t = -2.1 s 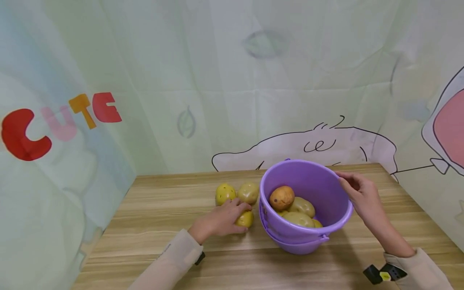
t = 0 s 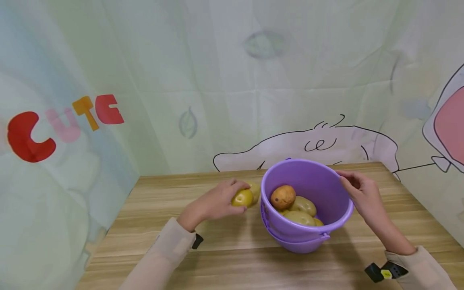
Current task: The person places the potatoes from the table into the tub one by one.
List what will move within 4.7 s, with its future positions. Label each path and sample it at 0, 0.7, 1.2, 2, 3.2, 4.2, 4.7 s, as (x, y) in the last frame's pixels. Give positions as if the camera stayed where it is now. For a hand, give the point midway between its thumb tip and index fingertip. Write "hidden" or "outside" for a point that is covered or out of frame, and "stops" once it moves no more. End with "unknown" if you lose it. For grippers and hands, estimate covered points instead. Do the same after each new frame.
yellow spotted potato: (242, 198) (241, 189) (246, 183) (260, 179) (289, 185) (288, 205) (288, 205)
left hand: (240, 197) (238, 187) (243, 181) (259, 177) (289, 185) (282, 182) (271, 177)

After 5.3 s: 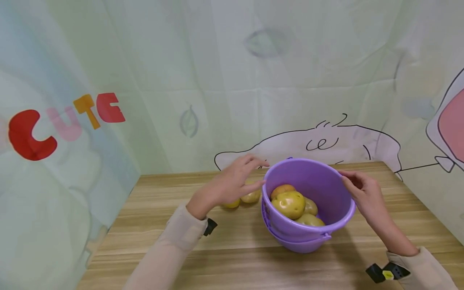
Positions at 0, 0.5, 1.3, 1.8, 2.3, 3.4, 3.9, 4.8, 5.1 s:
left hand: (258, 173) (246, 174) (236, 180) (234, 183) (231, 186) (229, 192) (229, 194) stops

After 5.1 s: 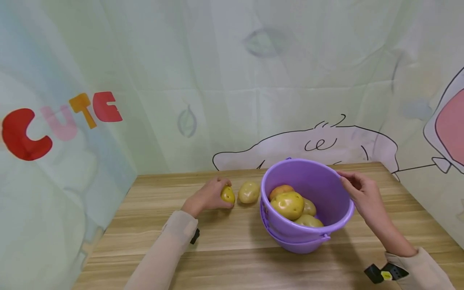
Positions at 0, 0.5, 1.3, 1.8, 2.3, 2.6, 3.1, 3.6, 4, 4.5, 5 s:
yellow spotted potato: (227, 196) (226, 194) (230, 190) (236, 188) (239, 183) (244, 183) (254, 183) (267, 185) (281, 191) (293, 196) (311, 211)
left hand: (224, 194) (223, 193) (226, 189) (232, 187) (237, 184) (242, 183) (253, 184) (266, 187) (279, 192) (292, 198) (292, 199)

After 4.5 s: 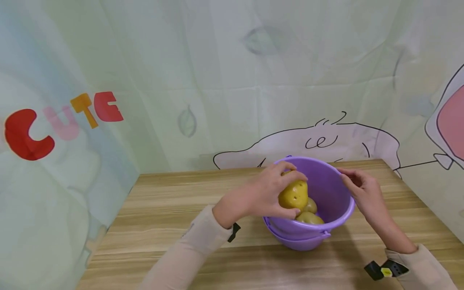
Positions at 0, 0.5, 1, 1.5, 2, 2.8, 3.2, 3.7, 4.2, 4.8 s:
yellow spotted potato: (293, 194) (312, 209) (316, 203) stops
left hand: (292, 196) (293, 197) (287, 191) (277, 185) (266, 173) (253, 168) (250, 171) (247, 174) (246, 179) (248, 182)

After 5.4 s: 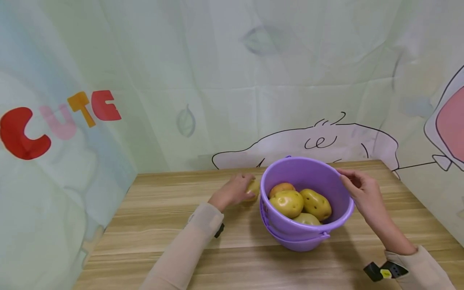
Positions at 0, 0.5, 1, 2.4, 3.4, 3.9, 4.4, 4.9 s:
pale tan potato: (252, 188) (254, 188) (254, 189) (251, 187) (251, 176) (252, 171) (256, 168) (265, 166)
left hand: (247, 184) (248, 185) (249, 187) (245, 184) (246, 175) (246, 170) (252, 165) (261, 165)

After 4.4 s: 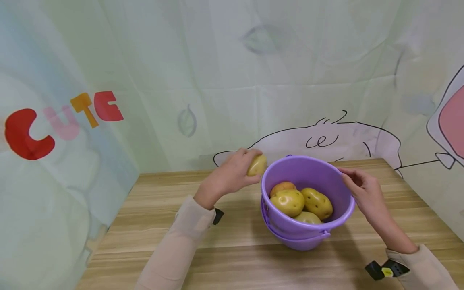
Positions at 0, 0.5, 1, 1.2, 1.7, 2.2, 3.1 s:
pale tan potato: (257, 167) (265, 165) (286, 177) (297, 184) (314, 196) (320, 207) (326, 208)
left hand: (252, 164) (261, 164) (282, 174) (293, 182) (310, 193) (313, 197) (297, 188)

